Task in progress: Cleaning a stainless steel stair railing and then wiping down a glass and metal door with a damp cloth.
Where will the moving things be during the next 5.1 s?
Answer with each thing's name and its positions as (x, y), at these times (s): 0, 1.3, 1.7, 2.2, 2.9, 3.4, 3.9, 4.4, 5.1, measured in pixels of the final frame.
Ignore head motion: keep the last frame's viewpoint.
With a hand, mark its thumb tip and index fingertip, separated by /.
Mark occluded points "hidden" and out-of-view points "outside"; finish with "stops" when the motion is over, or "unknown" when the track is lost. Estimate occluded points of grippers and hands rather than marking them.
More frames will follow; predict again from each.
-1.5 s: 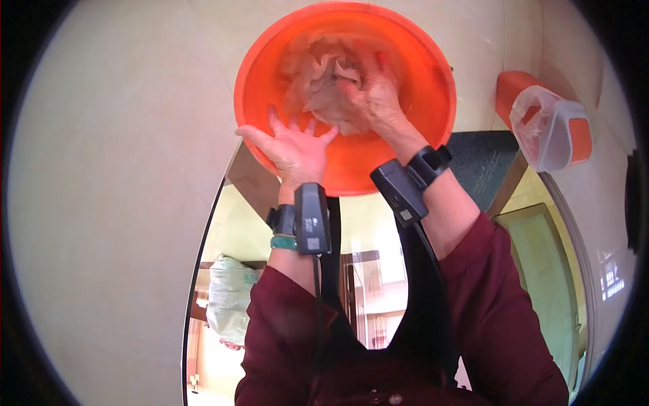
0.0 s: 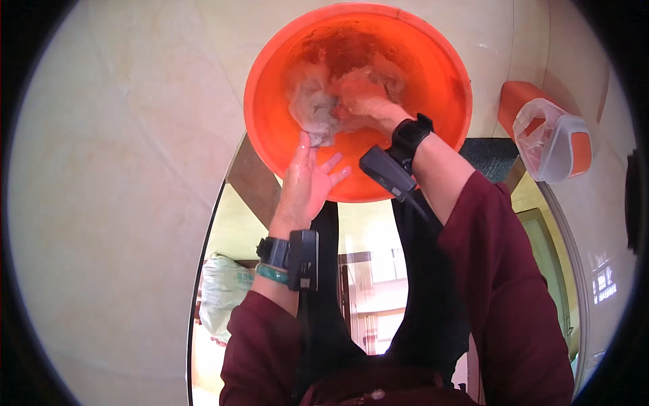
white cloth: (324, 96) (323, 106) (341, 129) (333, 97) (359, 106) (337, 136) (323, 155) (349, 160) (385, 188)
left hand: (303, 135)/(321, 130) (294, 142)/(317, 136) (319, 155)/(311, 139) (305, 155)/(303, 144) (315, 143)/(322, 134) (312, 141)/(330, 131) (307, 138)/(328, 131) (319, 138)/(342, 135) (391, 198)/(388, 169)
right hand: (326, 109)/(331, 102) (335, 136)/(323, 137) (385, 117)/(379, 105) (338, 107)/(339, 102) (364, 107)/(357, 103) (350, 130)/(347, 117) (345, 175)/(340, 156) (381, 198)/(371, 190) (384, 148)/(368, 126)

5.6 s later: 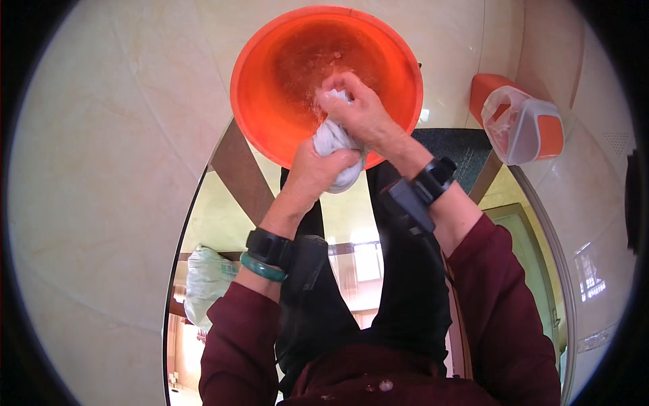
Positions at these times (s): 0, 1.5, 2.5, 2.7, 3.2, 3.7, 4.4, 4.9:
white cloth: (337, 142) (325, 137) (332, 154) (339, 172) (341, 170) (334, 142) (338, 141) (367, 247)
left hand: (354, 154)/(348, 139) (344, 153)/(339, 137) (346, 173)/(343, 159) (325, 171)/(363, 179) (352, 193)/(366, 171) (350, 160)/(346, 150) (337, 169)/(320, 144) (330, 266)/(339, 231)
right hand: (323, 100)/(326, 93) (300, 100)/(307, 98) (319, 89)/(309, 101) (379, 75)/(299, 103) (322, 103)/(323, 111) (313, 94)/(321, 104) (349, 113)/(356, 103) (431, 217)/(404, 194)

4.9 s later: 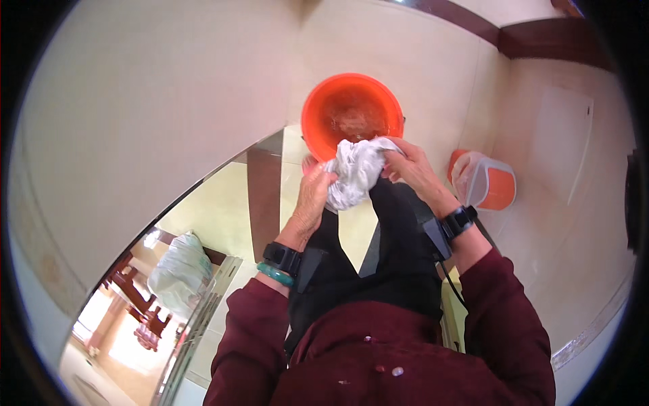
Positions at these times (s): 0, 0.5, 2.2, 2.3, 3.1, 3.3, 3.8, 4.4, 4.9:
white cloth: (355, 171) (316, 228) (181, 140) (182, 138) (176, 170) (164, 170) (165, 131) (160, 112) (85, 91)
left hand: (334, 174)/(342, 165) (304, 241)/(301, 227) (294, 291)/(300, 288) (295, 290)/(302, 286) (240, 277)/(247, 269) (219, 272)/(226, 263) (188, 243)/(192, 240) (93, 200)/(96, 199) (49, 185)/(52, 186)
right hand: (387, 152)/(377, 147) (332, 241)/(332, 198) (198, 152)/(198, 145) (199, 150)/(200, 143) (176, 173)/(177, 158) (162, 173)/(164, 159) (163, 136)/(168, 124) (158, 117)/(164, 107) (83, 89)/(88, 87)

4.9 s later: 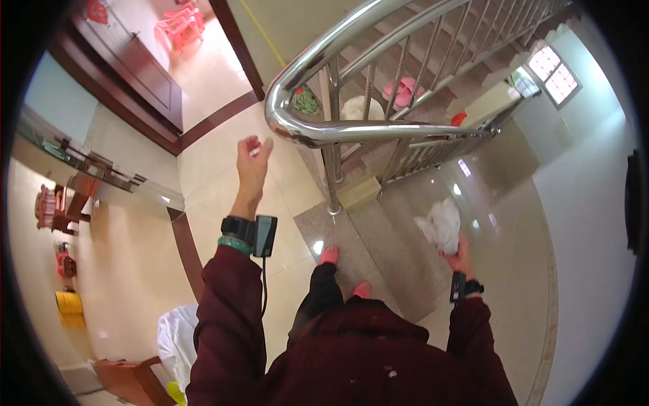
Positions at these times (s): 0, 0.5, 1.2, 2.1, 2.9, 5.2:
white cloth: (441, 225) (422, 164) (307, 127) (322, 132) (336, 95) (432, 122)
left hand: (271, 140)/(259, 138) (287, 104)/(269, 96) (265, 103)/(263, 98) (272, 110)/(262, 101) (266, 111)/(259, 100) (241, 124)/(218, 115)
right hand: (453, 234)/(446, 230) (442, 155)/(436, 152) (311, 131)/(318, 105) (322, 144)/(322, 128) (333, 107)/(328, 89) (431, 136)/(432, 118)

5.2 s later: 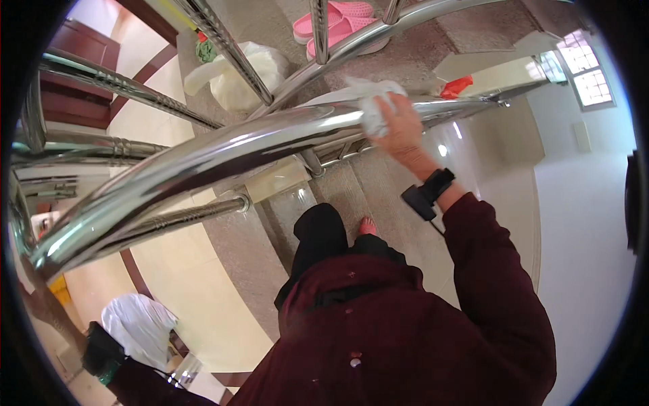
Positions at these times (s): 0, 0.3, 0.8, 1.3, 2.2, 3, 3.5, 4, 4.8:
white cloth: (375, 105) (388, 106) (367, 108) (274, 236) (200, 276) (263, 289) (99, 268) (170, 238) (148, 255)
right hand: (369, 130)/(376, 98) (380, 130)/(386, 96) (371, 133)/(372, 103) (270, 247)/(264, 226) (240, 230)/(233, 228) (260, 282)/(256, 270) (284, 148)/(263, 139) (273, 158)/(262, 128) (278, 153)/(265, 125)

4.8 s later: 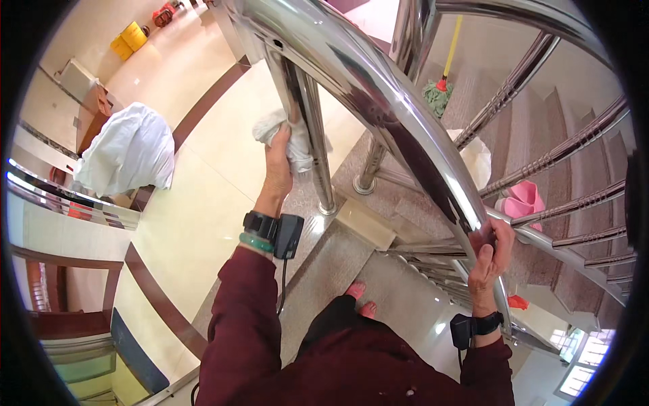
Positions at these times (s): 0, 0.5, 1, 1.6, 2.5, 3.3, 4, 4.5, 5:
white cloth: (287, 140) (301, 139) (284, 125) (290, 146) (338, 195) (332, 190) (348, 232) (415, 245) (433, 237)
left hand: (283, 124)/(300, 117) (323, 136)/(282, 119) (318, 126)/(295, 110) (327, 145)/(311, 130) (336, 199)/(343, 189) (328, 195)/(336, 186) (356, 237)/(355, 222) (425, 255)/(424, 236) (449, 245)/(443, 229)
right hand: (489, 244)/(493, 220) (487, 239)/(493, 216) (519, 254)/(513, 237) (534, 263)/(523, 259) unknown

